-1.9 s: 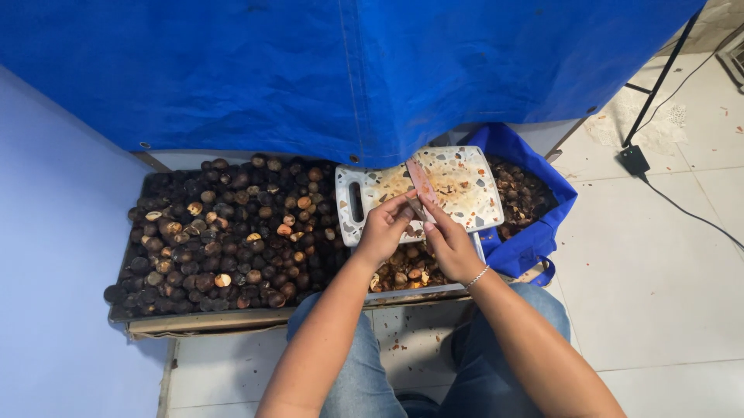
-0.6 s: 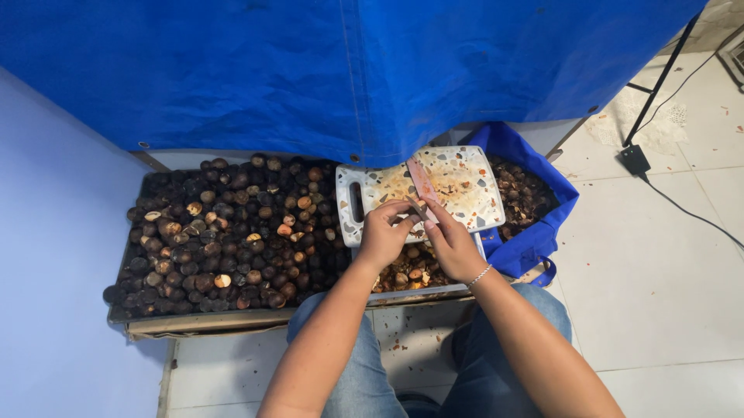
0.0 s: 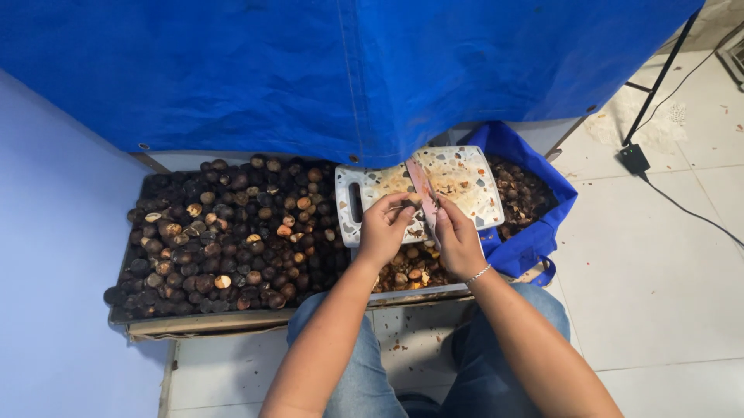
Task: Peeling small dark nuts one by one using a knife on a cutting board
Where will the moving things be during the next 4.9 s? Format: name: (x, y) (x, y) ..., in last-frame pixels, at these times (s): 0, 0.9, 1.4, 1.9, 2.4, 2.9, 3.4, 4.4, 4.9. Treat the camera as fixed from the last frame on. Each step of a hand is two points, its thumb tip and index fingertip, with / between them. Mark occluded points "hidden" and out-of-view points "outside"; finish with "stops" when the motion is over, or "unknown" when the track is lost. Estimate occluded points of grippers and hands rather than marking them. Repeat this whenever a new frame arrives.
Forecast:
left hand: (411, 209)/(408, 193) (415, 211)/(423, 208) (416, 206)/(424, 217) (414, 205)/(423, 211) (414, 216)/(420, 224) (420, 212)/(424, 201) (422, 211)/(428, 207) (420, 213)/(424, 204) (417, 211)/(421, 205)
right hand: (442, 212)/(434, 195) (427, 226)/(424, 192) (423, 226)/(424, 190) (426, 224)/(423, 193) (424, 226)/(422, 193) (430, 218)/(423, 196) stops

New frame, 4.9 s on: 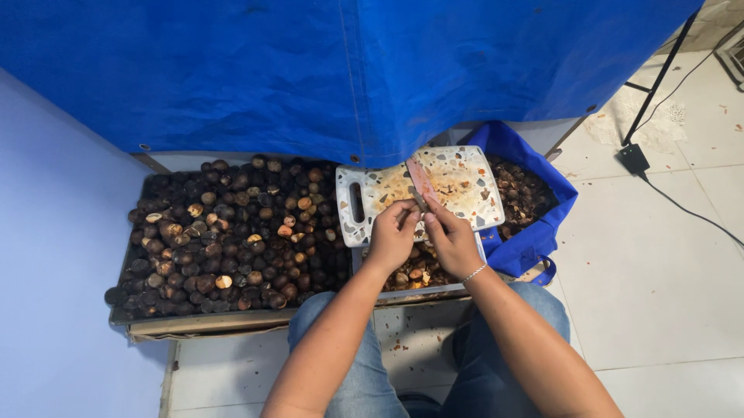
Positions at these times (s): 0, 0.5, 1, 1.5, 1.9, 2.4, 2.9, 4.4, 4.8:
left hand: (417, 211)/(421, 205) (410, 205)/(412, 191) (414, 212)/(415, 188) (412, 216)/(414, 194) (418, 216)/(418, 196) (419, 217)/(418, 200) (417, 216)/(419, 201) (423, 219)/(425, 193) (420, 220)/(422, 200)
right hand: (429, 217)/(422, 197) (441, 209)/(439, 186) (425, 226)/(427, 193) (421, 226)/(425, 193) (425, 226)/(427, 190) (425, 225)/(423, 197) (425, 228)/(423, 197) (429, 227)/(424, 199) (429, 219)/(422, 203)

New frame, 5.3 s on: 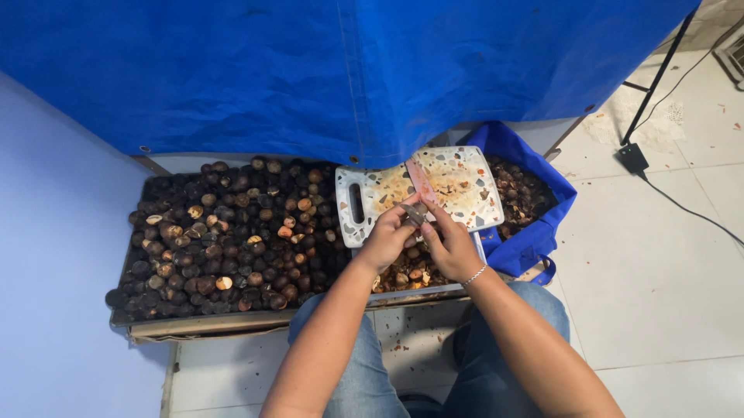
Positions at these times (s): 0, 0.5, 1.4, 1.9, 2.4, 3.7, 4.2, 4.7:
left hand: (419, 226)/(421, 192) (418, 218)/(426, 198) (421, 220)/(424, 198) (423, 217)/(429, 201) (430, 218)/(435, 203) (416, 212)/(427, 199) (420, 213)/(432, 205) (421, 222)/(424, 200)

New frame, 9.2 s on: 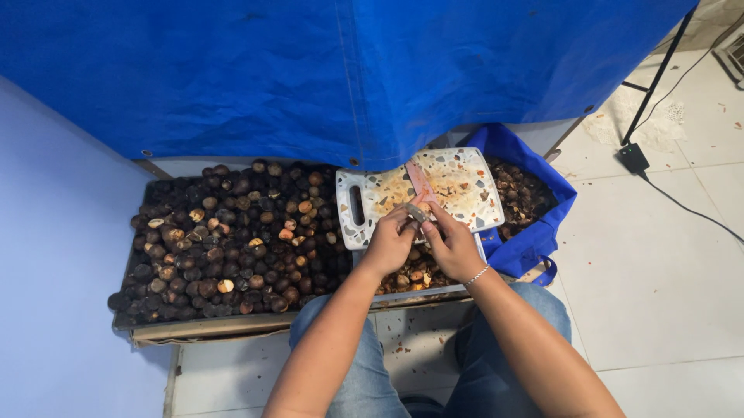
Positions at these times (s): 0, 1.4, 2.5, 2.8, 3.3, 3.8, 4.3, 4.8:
left hand: (419, 219)/(430, 207) (420, 220)/(422, 204) (418, 216)/(416, 199) (419, 221)/(416, 212) (421, 219)/(421, 212) (420, 220)/(418, 213) (413, 217)/(418, 197) (423, 221)/(422, 210)

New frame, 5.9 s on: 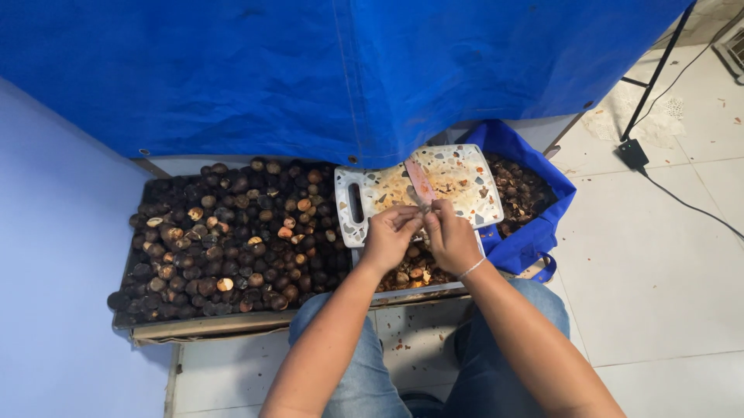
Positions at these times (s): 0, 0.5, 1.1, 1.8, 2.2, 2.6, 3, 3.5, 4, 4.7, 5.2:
left hand: (424, 219)/(424, 208) (422, 222)/(424, 211) (419, 220)/(423, 213) (428, 217)/(410, 214) (419, 218)/(415, 200) (417, 220)/(407, 189) (417, 220)/(406, 188) (416, 221)/(403, 187) (421, 223)/(413, 191) (426, 221)/(418, 194) (418, 217)/(417, 198)

